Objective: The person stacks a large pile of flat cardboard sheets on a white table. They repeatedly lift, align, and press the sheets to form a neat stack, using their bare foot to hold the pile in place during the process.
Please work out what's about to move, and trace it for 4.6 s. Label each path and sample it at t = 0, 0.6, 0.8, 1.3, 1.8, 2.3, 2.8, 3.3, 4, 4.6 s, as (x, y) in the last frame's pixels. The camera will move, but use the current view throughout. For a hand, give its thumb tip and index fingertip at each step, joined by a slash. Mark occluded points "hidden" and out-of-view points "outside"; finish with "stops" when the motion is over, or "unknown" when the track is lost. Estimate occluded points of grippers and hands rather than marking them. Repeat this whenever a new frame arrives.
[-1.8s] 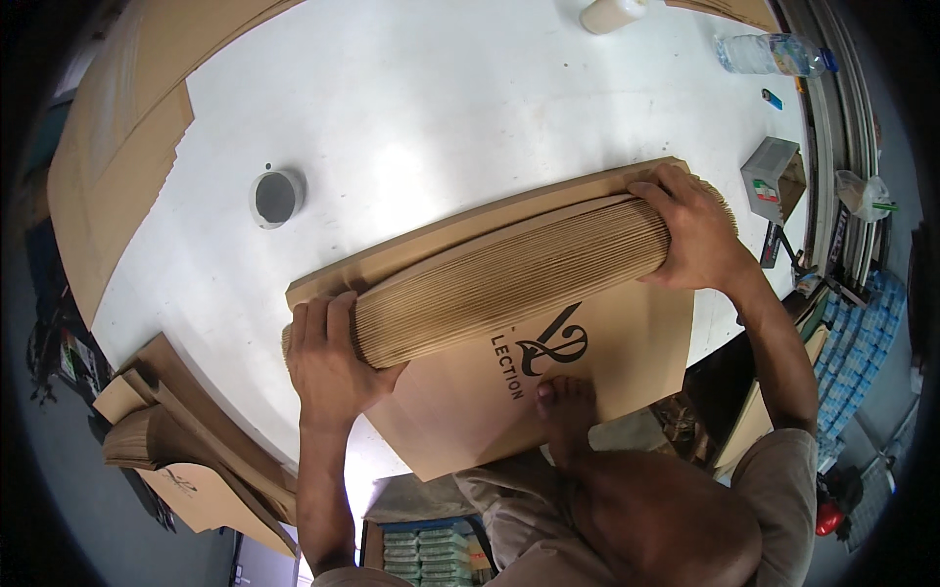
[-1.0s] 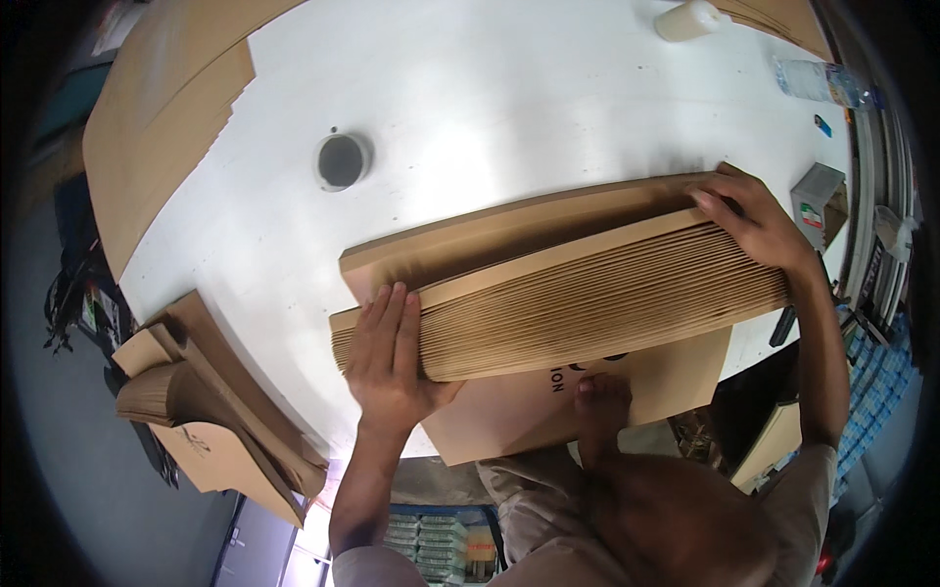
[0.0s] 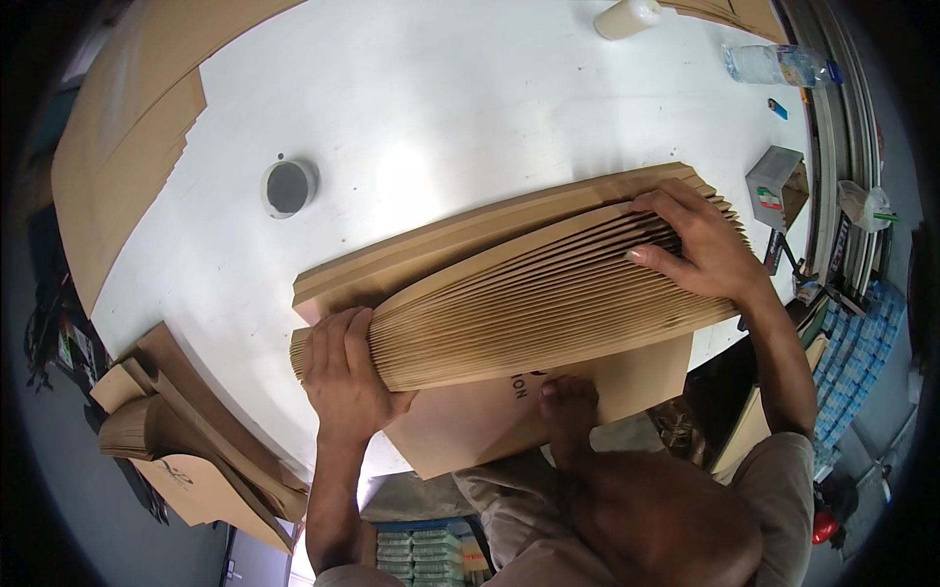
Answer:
left hand: (434, 365)/(364, 310) (424, 359)/(363, 308) (417, 354)/(362, 304) (412, 339)/(363, 288) (414, 341)/(366, 297) (412, 330)/(369, 289) (411, 331)/(370, 281) (415, 338)/(369, 290) (418, 340)/(368, 273) (419, 346)/(370, 288)
right hand: (632, 258)/(642, 213) (632, 267)/(660, 216) (659, 312)/(656, 210) (662, 273)/(643, 193) (660, 268)/(645, 194) (660, 270)/(648, 189) (659, 269)/(640, 182) (658, 265)/(640, 181) (662, 273)/(647, 191) (664, 270)/(651, 198)

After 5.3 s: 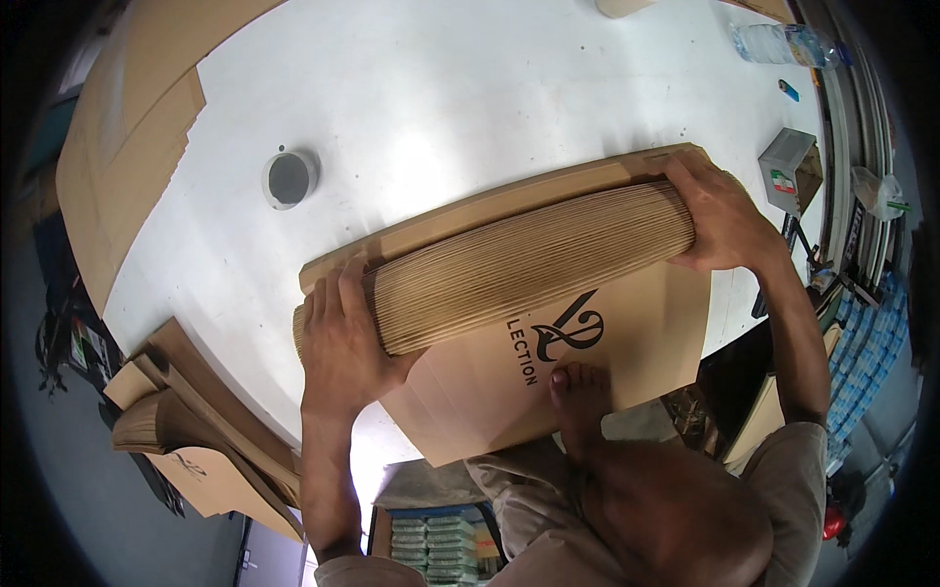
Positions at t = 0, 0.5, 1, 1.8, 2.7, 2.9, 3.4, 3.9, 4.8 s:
left hand: (420, 334)/(368, 274) (417, 334)/(369, 274) (414, 334)/(370, 274) (401, 342)/(386, 258) (407, 347)/(382, 267) (411, 348)/(385, 273) (411, 347)/(387, 280) (417, 346)/(385, 268) (422, 344)/(378, 270)
right hand: (671, 254)/(658, 172) (667, 256)/(650, 167) (671, 254)/(650, 163) (682, 279)/(652, 186) (671, 280)/(642, 170) (674, 283)/(647, 174) (675, 285)/(648, 175) (673, 279)/(647, 164) (673, 279)/(642, 160)

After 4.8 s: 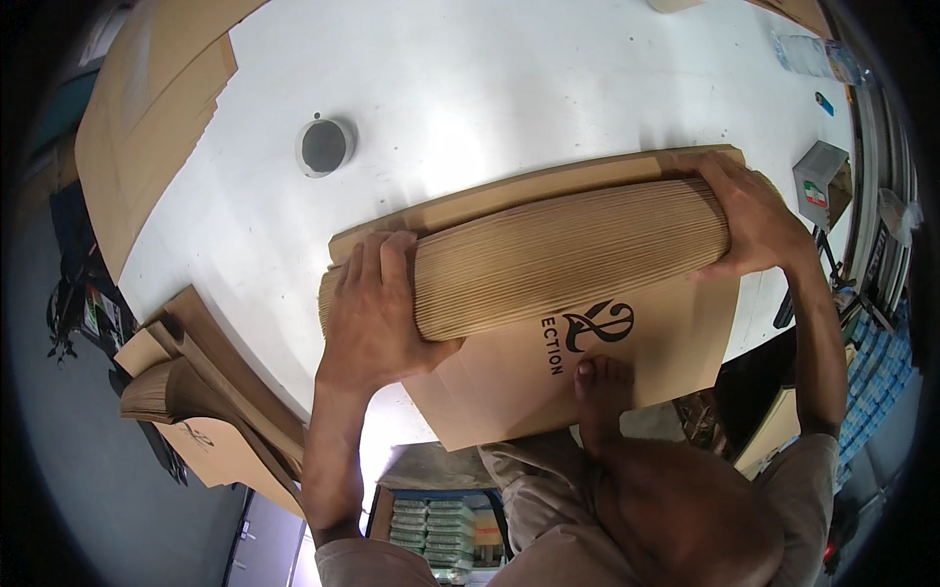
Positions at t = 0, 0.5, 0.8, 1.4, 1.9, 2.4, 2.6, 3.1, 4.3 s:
stack of printed brown cardboard sheets: (561, 282) (563, 281) (563, 278) (580, 282) (583, 274) (566, 275) (569, 279) (559, 282) (545, 295)
left hand: (450, 326)/(410, 246) (455, 334)/(410, 255) (445, 326)/(415, 243) (448, 348)/(409, 270) (439, 324)/(411, 248) (433, 307)/(415, 230) (449, 314)/(415, 229) (497, 286)/(442, 220) (574, 240)/(474, 226)
right hand: (704, 280)/(681, 157) (703, 281)/(684, 161) (698, 286)/(681, 162) (733, 247)/(742, 189) (717, 179)/(724, 172) (728, 301)/(671, 174) (722, 249)/(682, 166) (656, 241)/(650, 175) (597, 217)/(608, 175)

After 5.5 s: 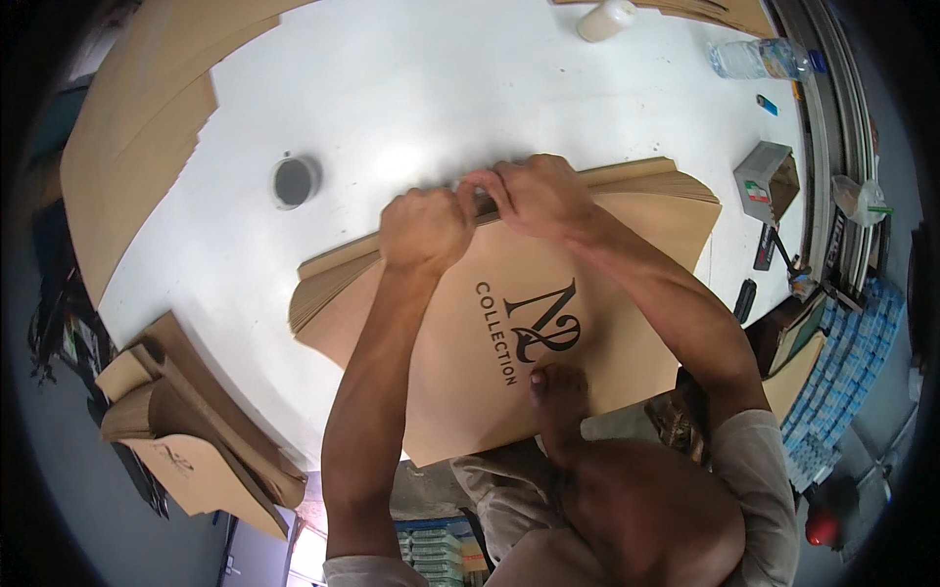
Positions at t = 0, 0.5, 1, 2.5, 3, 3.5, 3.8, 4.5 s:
left hand: (467, 188)/(441, 223) (388, 253)/(354, 256) (351, 281)/(321, 275) (454, 204)/(445, 228) (463, 189)/(446, 213) (323, 242)/(325, 263) (342, 235)/(333, 260) (503, 421)/(448, 382)
right hand: (473, 182)/(476, 191) (582, 187)/(607, 183) (622, 185)/(635, 183) (459, 195)/(506, 208) (464, 189)/(507, 211) (660, 147)/(667, 165) (655, 152)/(669, 163) (601, 288)/(636, 261)

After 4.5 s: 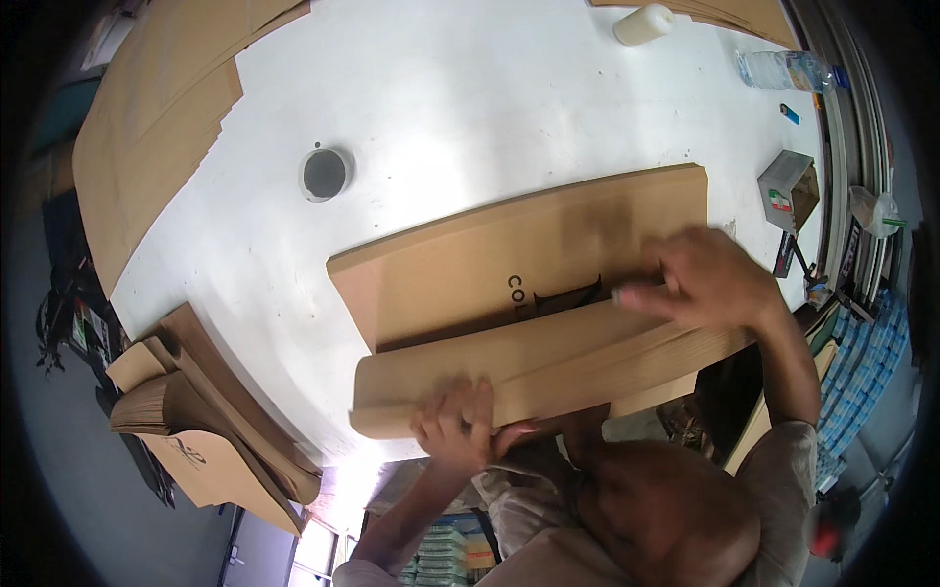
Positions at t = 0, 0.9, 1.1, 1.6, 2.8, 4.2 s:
left hand: (531, 420)/(479, 380) (534, 231)/(496, 224) (530, 172)/(494, 172) (448, 241)/(434, 222) (446, 272)/(420, 265) (418, 252)/(383, 258)
right hand: (636, 292)/(669, 267) (585, 221)/(596, 218) (580, 251)/(595, 252) (643, 214)/(644, 183) (661, 217)/(670, 209) (651, 203)/(664, 190)

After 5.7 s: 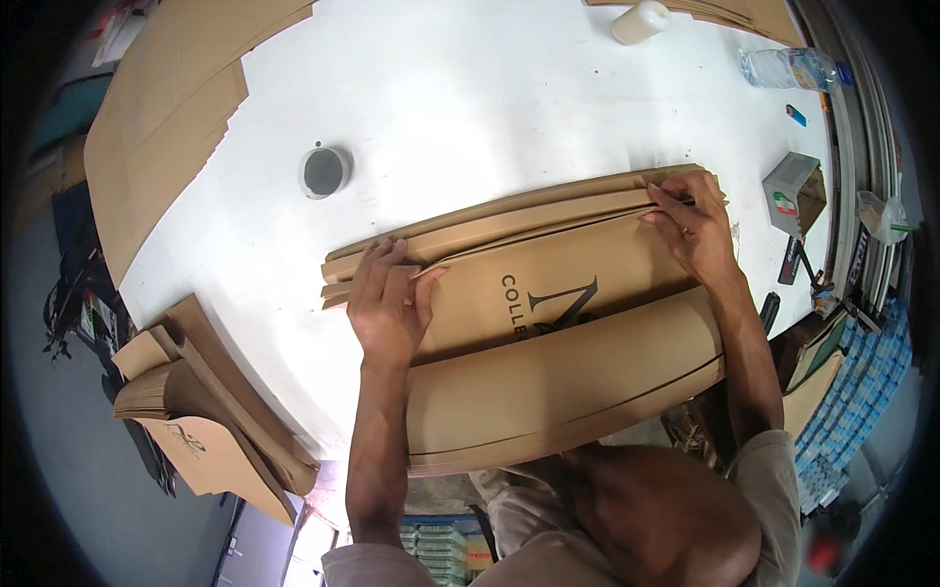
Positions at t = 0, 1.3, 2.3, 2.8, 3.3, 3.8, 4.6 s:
stack of printed brown cardboard sheets: (540, 314) (542, 310) (539, 312) (545, 309) (541, 310) (544, 312) (522, 309)
left hand: (436, 266)/(412, 270) (435, 266)/(407, 262) (428, 276)/(387, 263) (425, 284)/(388, 286) (435, 262)/(407, 253) (438, 241)/(406, 245) (510, 257)/(492, 237)
right hand: (651, 217)/(652, 191) (649, 212)/(645, 180) (659, 219)/(661, 200) (656, 226)/(661, 220) (644, 214)/(648, 200) (627, 191)/(651, 187) (360, 203)/(332, 187)

